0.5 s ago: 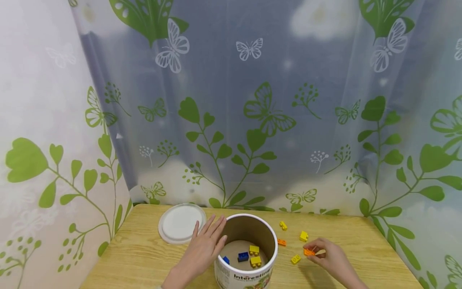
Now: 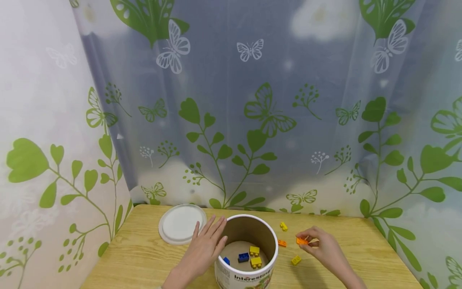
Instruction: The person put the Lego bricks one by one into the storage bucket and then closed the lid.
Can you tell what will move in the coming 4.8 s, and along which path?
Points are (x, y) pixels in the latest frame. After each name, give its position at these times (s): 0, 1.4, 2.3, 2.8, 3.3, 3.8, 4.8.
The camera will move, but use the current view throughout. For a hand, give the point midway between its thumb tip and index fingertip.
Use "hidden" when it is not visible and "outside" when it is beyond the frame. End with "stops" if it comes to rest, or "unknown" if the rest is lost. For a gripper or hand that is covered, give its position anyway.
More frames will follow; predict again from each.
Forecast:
orange Lego brick: (302, 241) (254, 227) (245, 255) stops
right hand: (295, 237) (251, 224) (245, 224) (256, 216) (276, 218) (286, 235) (291, 273)

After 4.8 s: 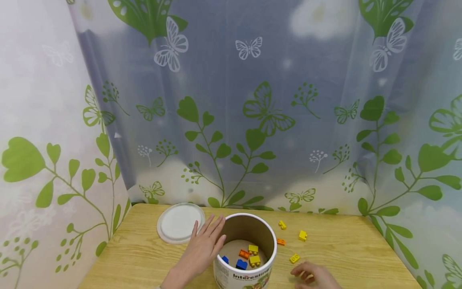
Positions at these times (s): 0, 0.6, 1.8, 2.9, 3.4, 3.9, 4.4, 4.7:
yellow Lego brick: hidden (299, 288) (299, 251) (277, 228) (256, 226) (244, 231) (233, 259) (233, 259)
right hand: (290, 271) (293, 282) (290, 247) (271, 225) (250, 222) (240, 227) (238, 227) (242, 221)

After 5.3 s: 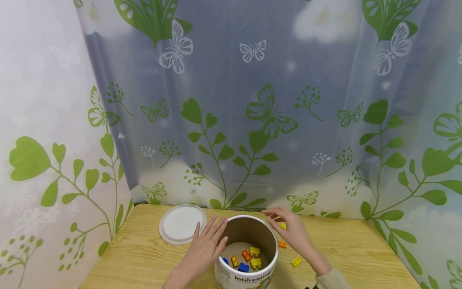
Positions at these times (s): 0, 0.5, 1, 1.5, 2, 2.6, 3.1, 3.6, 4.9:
yellow Lego brick: (296, 262) (296, 262) (296, 262) (296, 262) (296, 261) (297, 259) (299, 249) (297, 239) (266, 224)
right hand: (263, 213) (282, 214) (290, 224) (289, 244) (288, 256) (290, 256) (291, 245) (291, 235) (260, 220)

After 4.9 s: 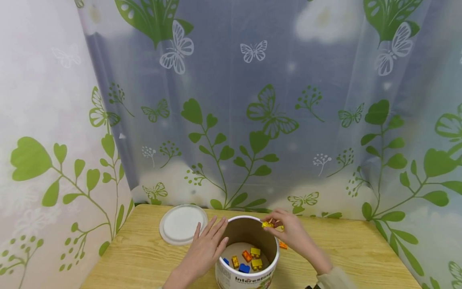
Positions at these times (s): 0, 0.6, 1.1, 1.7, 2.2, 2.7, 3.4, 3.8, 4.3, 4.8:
yellow Lego brick: (267, 225) (247, 231) (243, 239) (235, 248) stops
right hand: (261, 221) (243, 227) (242, 226) (250, 219) (269, 214) (289, 214) (298, 226) (298, 234) (300, 240) (297, 242)

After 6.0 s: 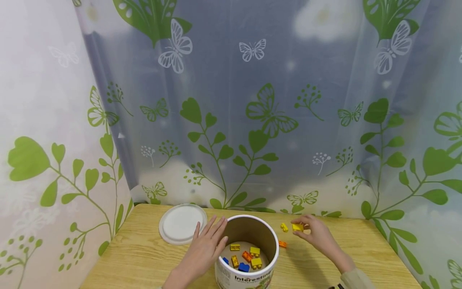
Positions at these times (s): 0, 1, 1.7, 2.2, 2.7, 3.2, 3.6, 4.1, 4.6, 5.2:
large yellow Lego brick: (297, 227) (275, 219) (252, 226) (245, 232) (242, 241) (238, 263) stops
right hand: (289, 223) (268, 216) (246, 222) (240, 230) (239, 230) (245, 220) (265, 206) (278, 207) (278, 220) (280, 228)

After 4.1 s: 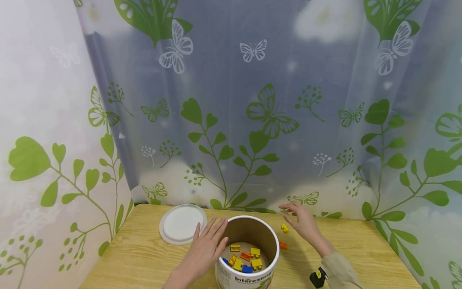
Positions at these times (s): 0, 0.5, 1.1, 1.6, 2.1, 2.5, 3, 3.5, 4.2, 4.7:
small yellow Lego brick: (284, 228) (286, 228) (286, 233) (288, 235) (288, 226) (287, 221) (276, 217) (256, 221) (245, 250) (245, 250)
right hand: (278, 208) (279, 220) (280, 229) (283, 232) (282, 222) (280, 218) (270, 214) (252, 218) (245, 224) (246, 223)

